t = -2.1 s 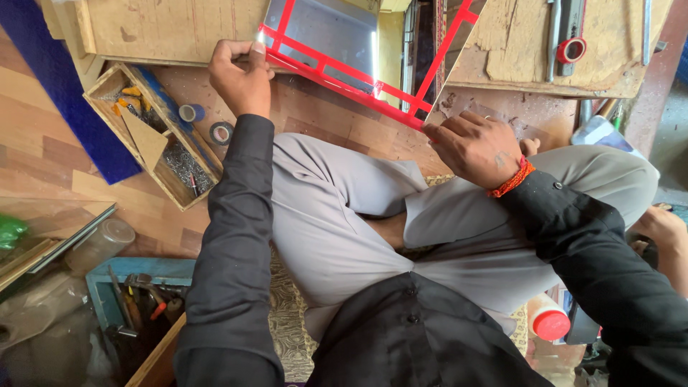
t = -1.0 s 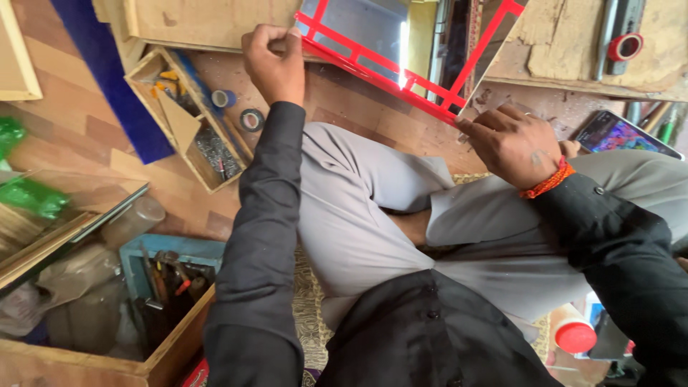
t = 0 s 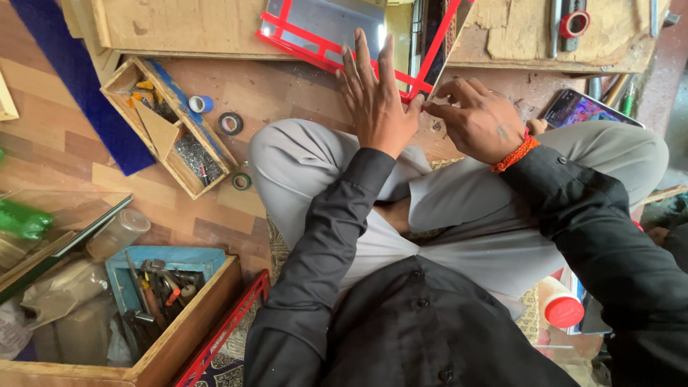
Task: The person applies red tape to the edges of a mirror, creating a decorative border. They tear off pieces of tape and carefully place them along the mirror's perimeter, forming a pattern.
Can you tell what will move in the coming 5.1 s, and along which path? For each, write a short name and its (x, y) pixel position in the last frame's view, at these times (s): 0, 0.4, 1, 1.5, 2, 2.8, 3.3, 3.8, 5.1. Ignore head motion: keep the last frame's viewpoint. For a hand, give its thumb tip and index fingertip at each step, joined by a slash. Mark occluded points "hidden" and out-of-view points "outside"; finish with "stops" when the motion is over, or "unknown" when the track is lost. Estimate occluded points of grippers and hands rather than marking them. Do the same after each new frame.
arched mirror with red tape border: (365, 27) (367, 30) (379, 7) (388, 13) (386, 11) (381, 27) (397, 9) (379, 1) outside
left hand: (419, 97)/(383, 34) (280, 31)/outside (295, 56)/(277, 29) (305, 77)/(282, 61) (312, 84)/(290, 67) (291, 78)/(288, 57) (273, 69)/(287, 60) (245, 79)/(242, 52) (328, 109)/(323, 98)
right hand: (449, 121)/(425, 108) (448, 118)/(427, 107) (454, 120)/(439, 112) (448, 106)/(447, 99) (441, 109)/(444, 103) (437, 113)/(423, 78) (325, 79)/(315, 55) (299, 83)/(280, 68) (441, 57)/(442, 57)

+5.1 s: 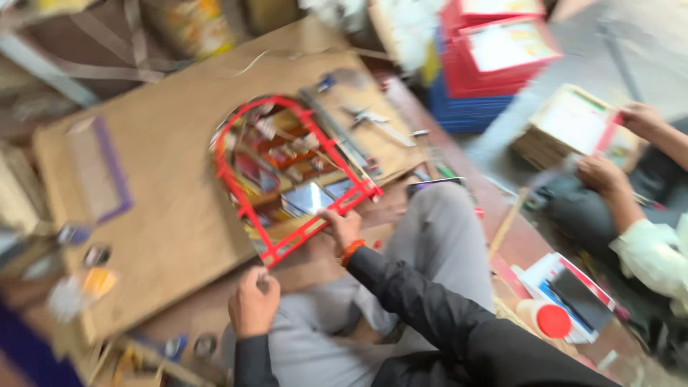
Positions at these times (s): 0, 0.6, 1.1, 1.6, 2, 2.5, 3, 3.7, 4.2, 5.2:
arched mirror with red tape border: (292, 172) (360, 212) (375, 259) (358, 253) (364, 245) (366, 247) (345, 268) (346, 267) (340, 280) (355, 277)
roll of red tape: (375, 195) (426, 105) (426, 155) (267, 203) (205, 238) (213, 242) (206, 265) (208, 270) (208, 266) (213, 279)
left hand: (270, 277)/(264, 273) (390, 189)/(376, 166) (434, 138)/(407, 150) (303, 206)/(271, 227) (234, 225)/(193, 213) (248, 221)/(196, 215) (244, 234)/(187, 234) (243, 240)/(188, 239) (238, 250)/(201, 235) (243, 261)/(205, 242)
right hand: (321, 208)/(323, 208) (419, 193)/(418, 195) (422, 239)/(414, 228) (422, 231)/(415, 224) (435, 210)/(435, 207) (444, 213)/(441, 207) (444, 156)/(449, 160) (375, 211)/(361, 179) (255, 256)/(269, 244) (485, 197)/(478, 178)

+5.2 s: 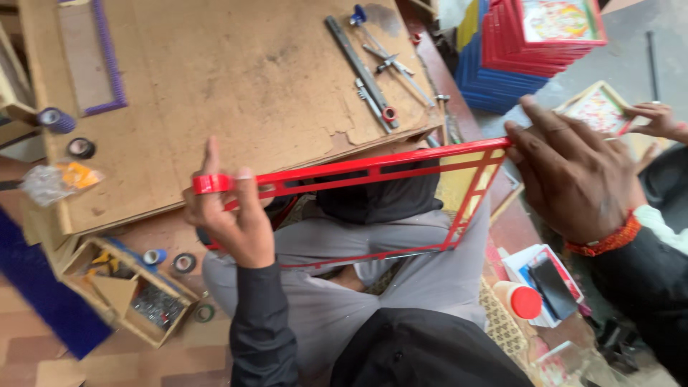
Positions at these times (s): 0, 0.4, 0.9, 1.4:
arched mirror with red tape border: (360, 210) (344, 222) (283, 231) (257, 264)
roll of red tape: (211, 184) (210, 190) (173, 182) (151, 221)
left hand: (244, 172)/(208, 143) (245, 177)/(209, 149) (221, 171)/(151, 134) (198, 206)/(128, 178)
right hand: (512, 154)/(511, 132) (375, 180)/(372, 168) (266, 199)/(263, 186) (249, 218)/(238, 215)

